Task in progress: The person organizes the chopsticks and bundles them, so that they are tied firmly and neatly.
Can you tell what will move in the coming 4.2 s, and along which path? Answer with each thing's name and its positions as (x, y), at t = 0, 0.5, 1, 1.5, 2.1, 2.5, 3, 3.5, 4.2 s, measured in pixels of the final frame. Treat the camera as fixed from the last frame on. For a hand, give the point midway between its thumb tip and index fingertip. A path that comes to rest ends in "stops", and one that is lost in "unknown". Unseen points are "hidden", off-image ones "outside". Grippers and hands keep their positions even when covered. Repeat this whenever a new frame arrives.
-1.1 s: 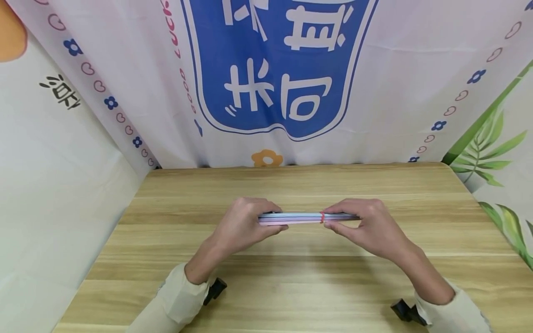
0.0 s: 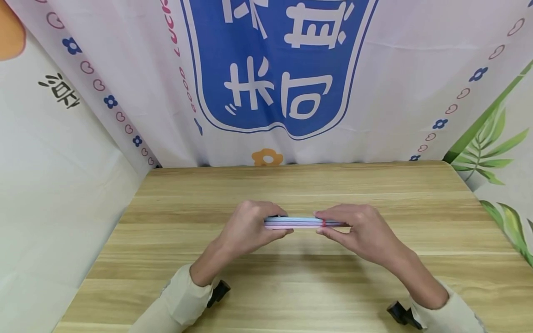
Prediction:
red rubber band: (323, 224) (322, 219) (320, 220) (318, 221) (319, 226) (321, 226) (318, 223) (317, 225) (307, 219)
right hand: (310, 224) (317, 223) (314, 223) (312, 223) (305, 227) (304, 228) (311, 226) (307, 226) (330, 221)

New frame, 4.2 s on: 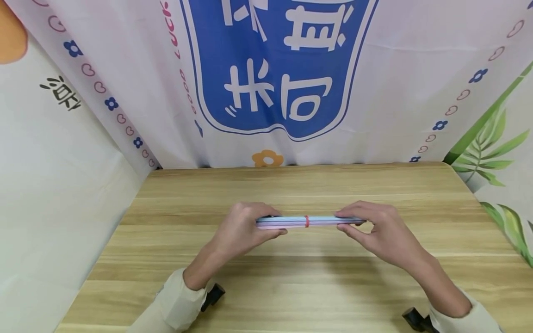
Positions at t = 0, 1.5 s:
bundle of pastel chopsticks: (307, 221) (300, 229)
left hand: (276, 226) (260, 230)

